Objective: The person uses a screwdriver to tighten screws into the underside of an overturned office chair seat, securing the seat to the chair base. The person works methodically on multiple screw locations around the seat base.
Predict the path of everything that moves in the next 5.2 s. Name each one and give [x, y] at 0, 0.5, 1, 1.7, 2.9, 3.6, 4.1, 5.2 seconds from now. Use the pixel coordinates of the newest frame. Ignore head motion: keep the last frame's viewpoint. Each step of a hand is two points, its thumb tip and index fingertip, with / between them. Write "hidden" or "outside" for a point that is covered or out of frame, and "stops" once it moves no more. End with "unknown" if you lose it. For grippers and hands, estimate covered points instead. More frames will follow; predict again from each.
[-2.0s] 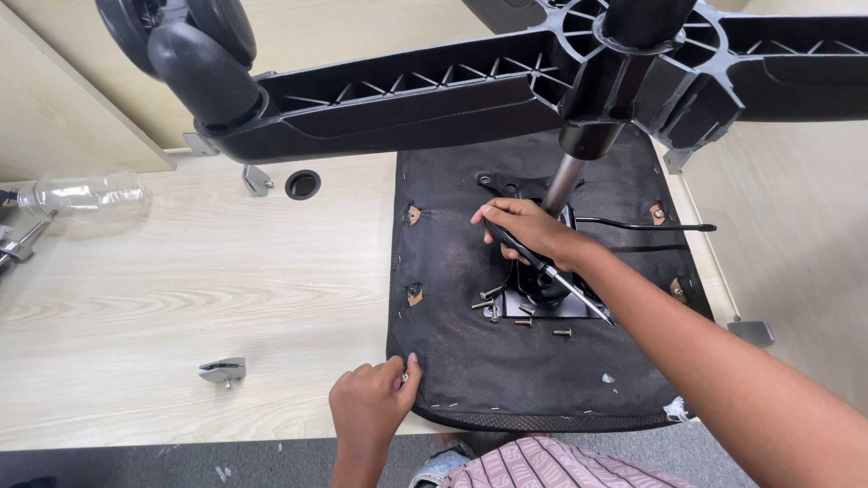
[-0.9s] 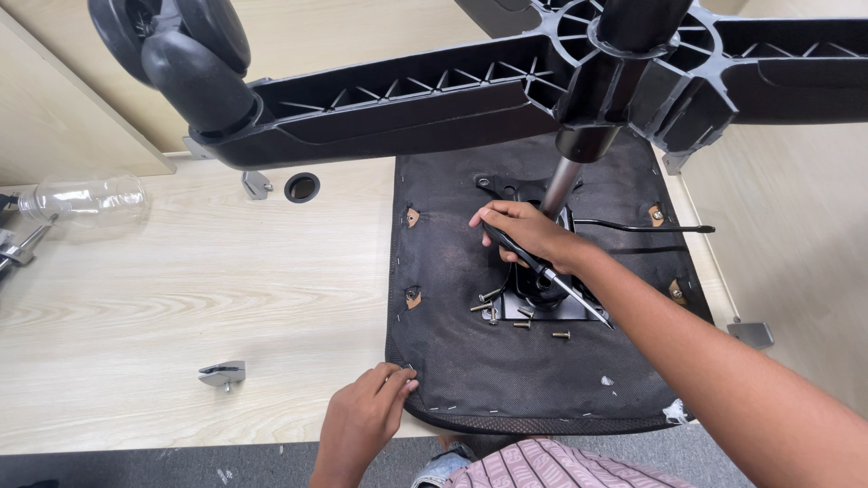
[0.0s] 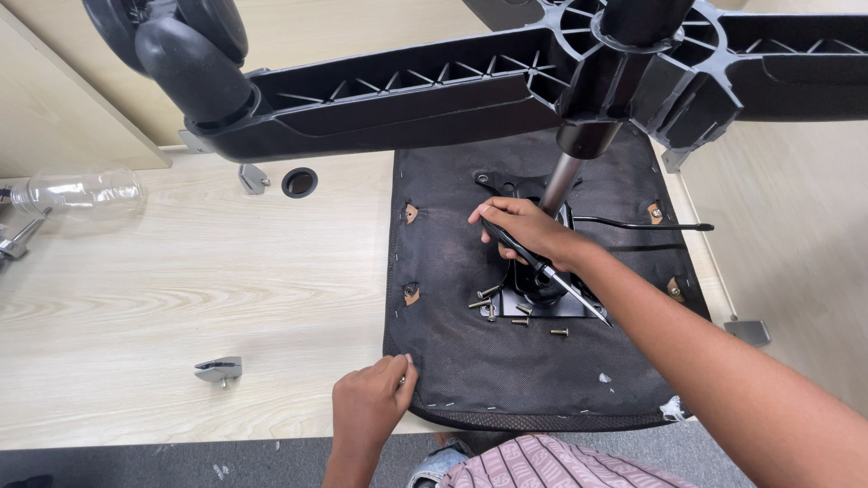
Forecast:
black-handled screwdriver: [537, 263] [538, 262] [536, 265] [597, 263] [728, 196] [711, 168] [717, 167] [708, 170]
metal screw: [401, 380] [403, 349] [477, 308] [479, 307] [474, 312] stops
left hand: [409, 360]/[398, 380] [423, 335]/[402, 358] [483, 312]/[477, 296] [487, 311]/[479, 295] [492, 316]/[482, 269] [491, 316]/[479, 274] [491, 314]/[479, 275] [489, 313]/[482, 283]
right hand: [481, 210]/[473, 228] [481, 209]/[473, 227] [480, 231]/[472, 218] [563, 226]/[546, 214] [762, 177]/[774, 179] [703, 153]/[751, 122] [738, 160]/[792, 123] [744, 148]/[746, 125]

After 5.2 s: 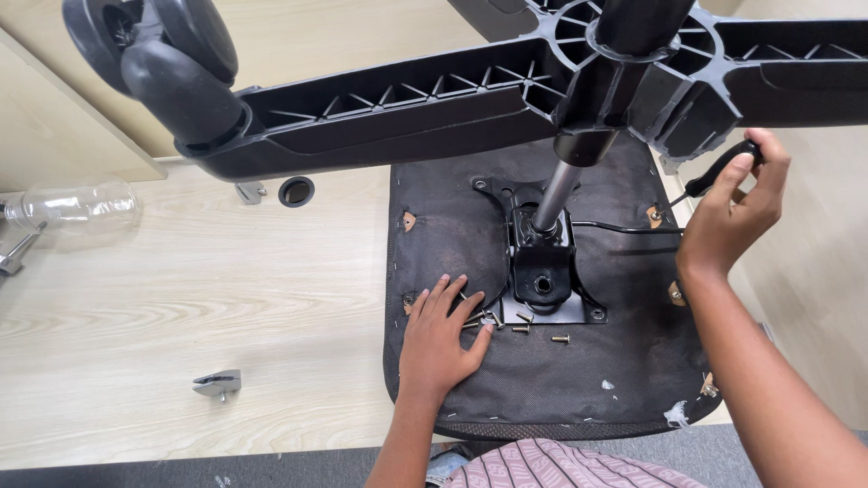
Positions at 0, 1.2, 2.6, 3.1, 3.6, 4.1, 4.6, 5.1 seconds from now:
black-handled screwdriver: [705, 182] [713, 182] [710, 176] [711, 175] [705, 173] [698, 172] [705, 179] [725, 189]
right hand: [741, 159]/[743, 137] [748, 160]/[768, 140] [737, 152]/[759, 143] [741, 148]/[760, 138] [715, 159]/[742, 139] [702, 162]/[724, 134] [716, 156]/[738, 142] [764, 179]/[786, 146]

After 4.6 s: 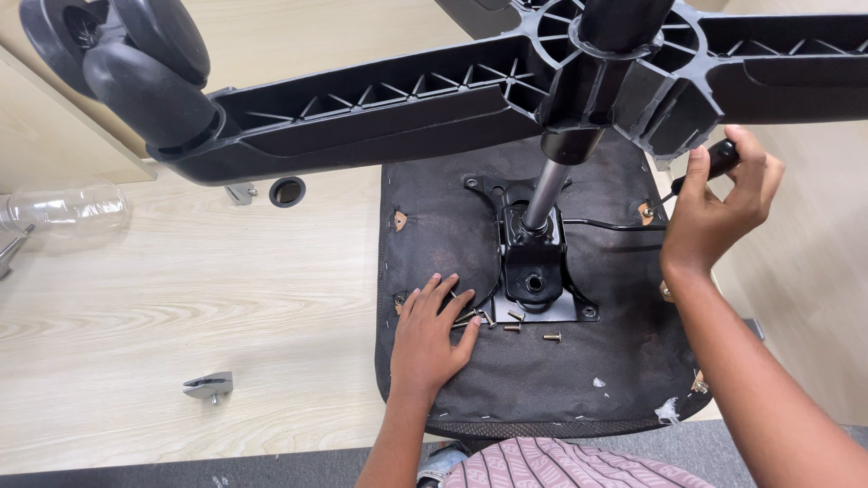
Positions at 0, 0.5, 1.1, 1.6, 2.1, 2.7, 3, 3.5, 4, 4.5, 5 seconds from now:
black-handled screwdriver: [692, 174] [712, 183] [700, 173] [694, 167] [692, 168] [692, 168] [691, 174] [696, 173] stops
right hand: [702, 150]/[723, 135] [751, 172]/[772, 139] [710, 150]/[739, 131] [693, 157]/[709, 134] [684, 163]/[703, 140] [693, 158]/[704, 140] [720, 157]/[732, 128] [724, 159]/[733, 129] [724, 156]/[737, 133] [724, 157]/[734, 133] [736, 154]/[742, 131]

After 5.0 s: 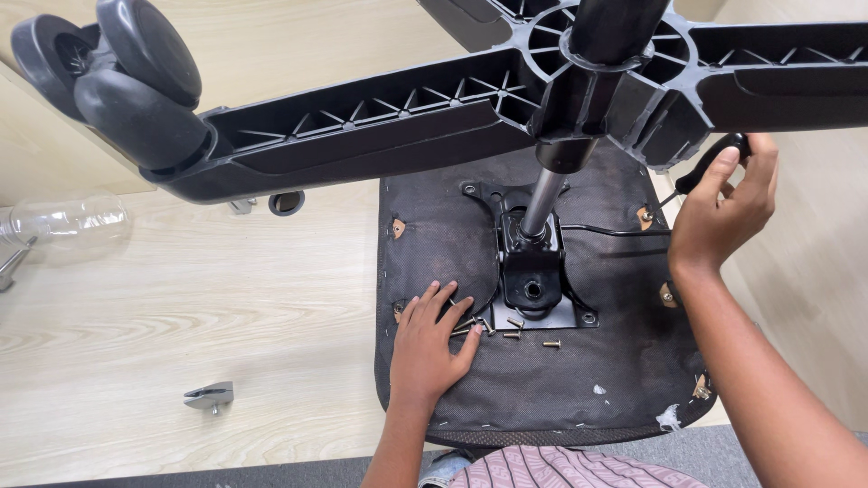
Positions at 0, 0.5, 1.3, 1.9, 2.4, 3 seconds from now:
right hand: [729, 158]/[734, 135] [721, 154]/[741, 136] [739, 160]/[754, 131] [706, 153]/[733, 135] [709, 151]/[724, 141] [736, 154]/[748, 130]

